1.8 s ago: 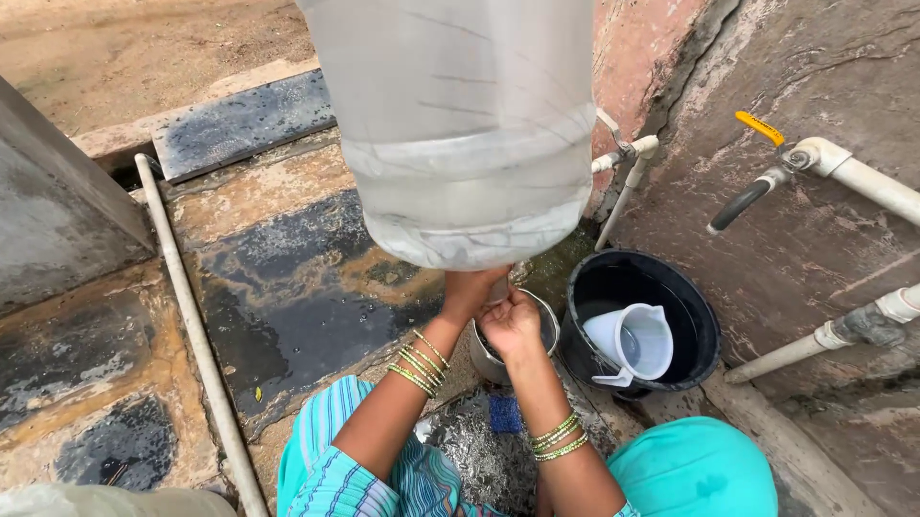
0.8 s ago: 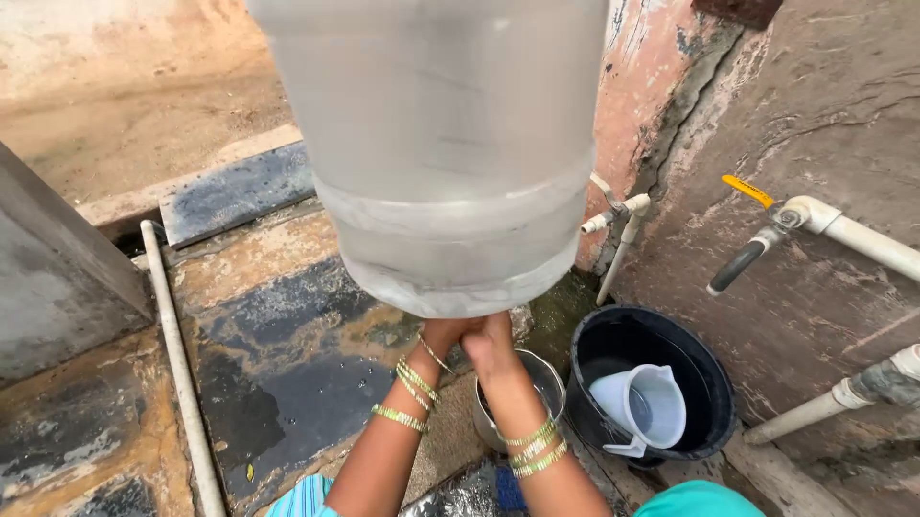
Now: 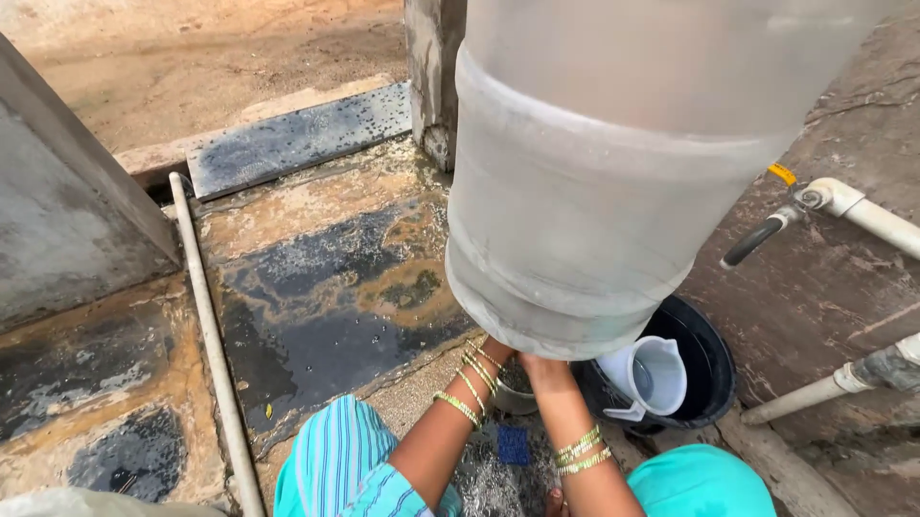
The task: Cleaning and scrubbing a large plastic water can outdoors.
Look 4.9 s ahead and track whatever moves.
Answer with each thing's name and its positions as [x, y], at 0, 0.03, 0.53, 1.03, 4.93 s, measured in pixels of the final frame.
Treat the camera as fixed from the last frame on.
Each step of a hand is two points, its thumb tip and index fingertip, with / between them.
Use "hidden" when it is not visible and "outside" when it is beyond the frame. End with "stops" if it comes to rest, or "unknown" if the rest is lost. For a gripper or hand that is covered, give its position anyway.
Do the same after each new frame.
large translucent water can with blue tap: [611, 165] [603, 172] [483, 154] [383, 173] [228, 391]
left hand: [528, 296]/[521, 278] [528, 295]/[521, 278] [532, 314]/[524, 300] [473, 288]/[464, 281] unknown
right hand: [548, 307]/[525, 294] [548, 306]/[526, 294] [531, 329]/[523, 319] [536, 326]/[523, 316] [526, 346]/[482, 346]

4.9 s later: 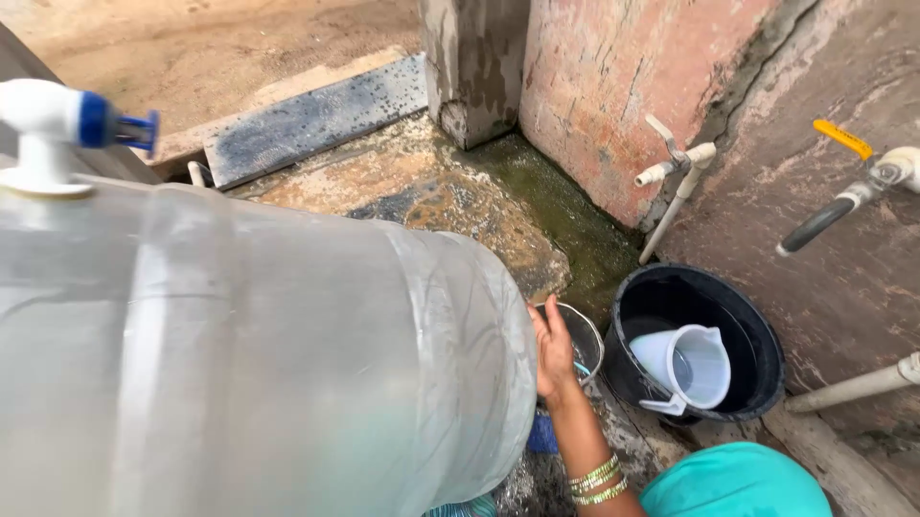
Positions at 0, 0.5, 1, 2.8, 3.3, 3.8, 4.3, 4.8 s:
large translucent water can with blue tap: [259, 352] [507, 131] [498, 175] [432, 155] [497, 119] [383, 123] [392, 298] [375, 271]
right hand: [554, 300]/[508, 299] [487, 256]/[443, 261] [508, 279]/[475, 278] [497, 268]/[469, 259] [547, 242]/[520, 227] [584, 235]/[559, 220] [326, 211]/[353, 189] [466, 194]/[446, 189]

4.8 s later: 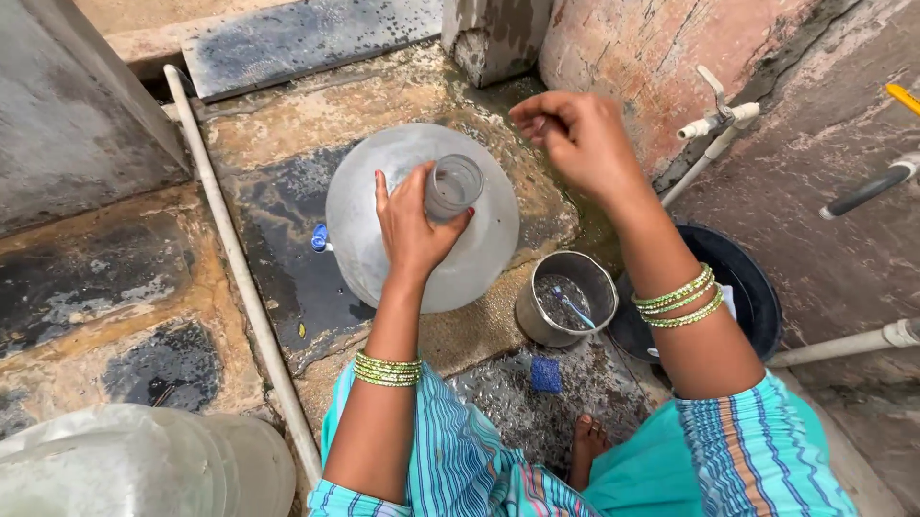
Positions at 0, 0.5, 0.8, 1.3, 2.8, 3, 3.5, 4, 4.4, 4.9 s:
large translucent water can with blue tap: [423, 218] [458, 250] [461, 243] [456, 261] [477, 250] [474, 245] [479, 242] [469, 259] stops
purple and teal toothbrush: [574, 307] [567, 295] [564, 290] [607, 216] [551, 226] [521, 235] [524, 236] [519, 249] [545, 252] [540, 244]
left hand: [470, 214]/[437, 169] [493, 226]/[456, 174] [504, 234]/[476, 178] [529, 256]/[504, 198] [551, 258]/[539, 234] [548, 257]/[539, 229] [545, 252]/[522, 213] [528, 277]/[529, 206] [543, 252]/[528, 225] [534, 253]/[523, 226]
right hand: [536, 144]/[514, 136] [561, 315]/[559, 296] [568, 299]/[567, 292] [618, 202]/[621, 211] [552, 183]/[549, 204] [530, 198]/[533, 202] [520, 215]/[523, 214] [522, 225]/[518, 227] [557, 214]/[546, 224] [569, 196]/[555, 211]

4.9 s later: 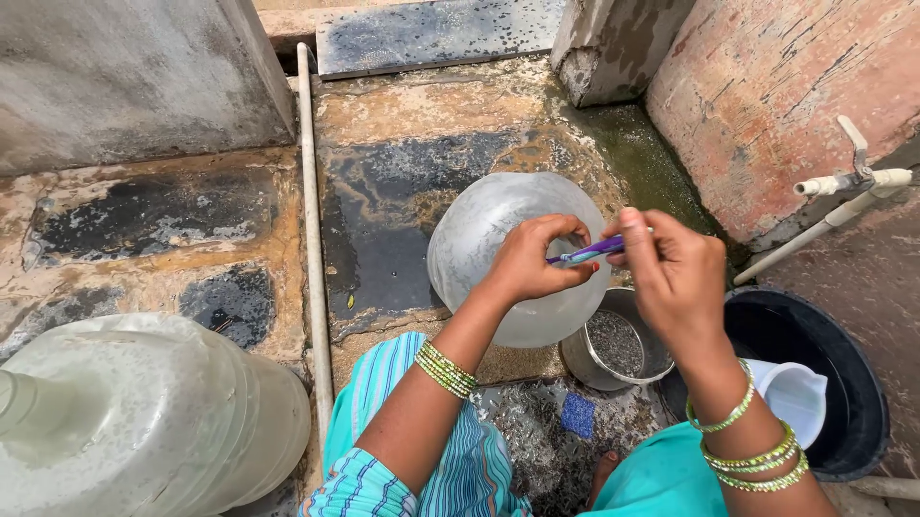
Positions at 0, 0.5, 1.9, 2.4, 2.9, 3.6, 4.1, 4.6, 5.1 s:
purple and teal toothbrush: [592, 251] [583, 251] [602, 261] [593, 247] [581, 249] [573, 248] [585, 243] [589, 241] [596, 240]
left hand: [588, 270]/[583, 241] [593, 267]/[586, 233] [600, 276]/[593, 247] [595, 272]/[593, 250] [594, 271]/[592, 240] [576, 293]/[602, 223] [578, 277]/[587, 228] [572, 266]/[578, 214] [600, 260]/[596, 222]
right hand: [634, 210]/[617, 226] [603, 223]/[597, 229] [611, 240]/[606, 247] [612, 226]/[610, 231] [590, 230]/[591, 233] [577, 234]/[578, 240] [606, 218]/[604, 226] [597, 222]/[596, 228] [607, 223]/[604, 224]

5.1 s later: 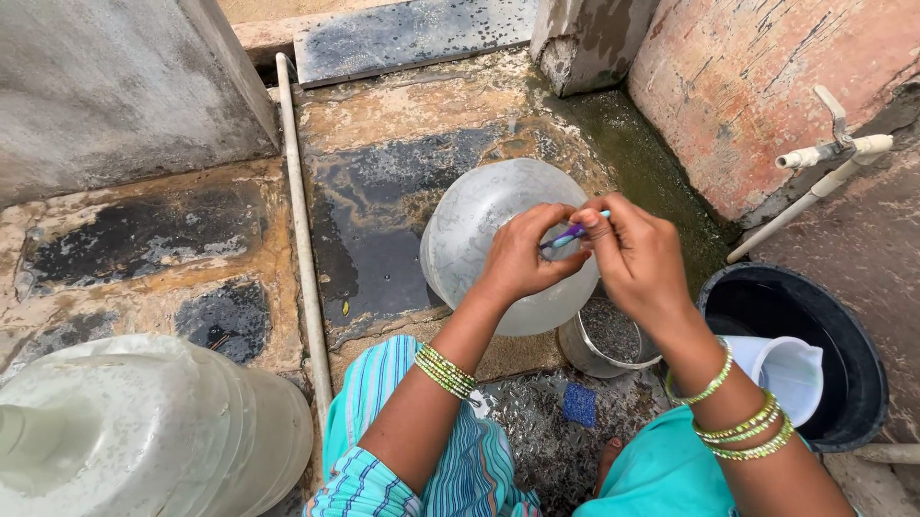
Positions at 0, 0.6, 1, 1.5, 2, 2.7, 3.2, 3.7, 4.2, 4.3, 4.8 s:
purple and teal toothbrush: [572, 233] [562, 240] [557, 246] [552, 240] [566, 246] [548, 253] [545, 258] [545, 251] [545, 246] [549, 246] [559, 245]
left hand: [580, 252]/[574, 214] [577, 258]/[578, 235] [569, 264]/[578, 224] [557, 256]/[547, 205] [576, 267]/[575, 232] [572, 265]/[563, 237] [565, 267]/[553, 241] [550, 233]/[545, 197] [568, 266]/[568, 205] [570, 265]/[565, 214] [573, 271]/[571, 215]
right hand: [581, 215]/[579, 216] [596, 210]/[592, 219] [571, 225]/[576, 229] [557, 227]/[561, 229] [574, 226]/[576, 227] [555, 227]/[562, 234] [571, 217]/[556, 250] [557, 208]/[547, 232] [571, 209]/[554, 230] [587, 203]/[566, 224] [612, 198]/[587, 221]

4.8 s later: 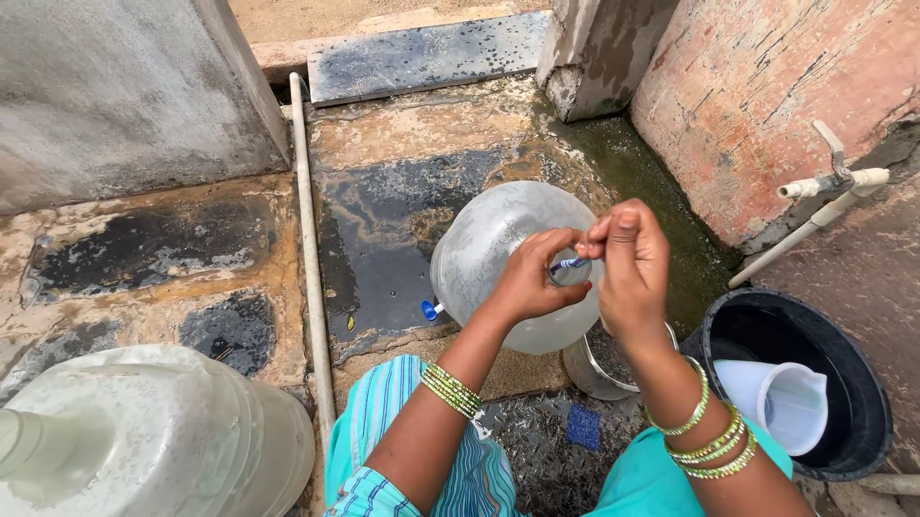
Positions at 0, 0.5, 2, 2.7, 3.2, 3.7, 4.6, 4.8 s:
purple and teal toothbrush: [571, 263] [567, 270] [559, 273] [549, 279] [553, 267] [561, 253] [565, 260] [585, 257]
left hand: [582, 288]/[580, 235] [577, 289]/[578, 247] [579, 290]/[577, 251] [573, 296]/[587, 239] [555, 278]/[549, 229] [574, 266]/[575, 230] [584, 270]/[578, 254] [593, 283]/[584, 256]
right hand: [621, 219]/[597, 240] [630, 231]/[601, 253] [596, 235]/[577, 262] [583, 253]/[567, 275] [577, 238]/[559, 262] [557, 238]/[564, 239] [573, 242]/[571, 234] [600, 239]/[590, 237]

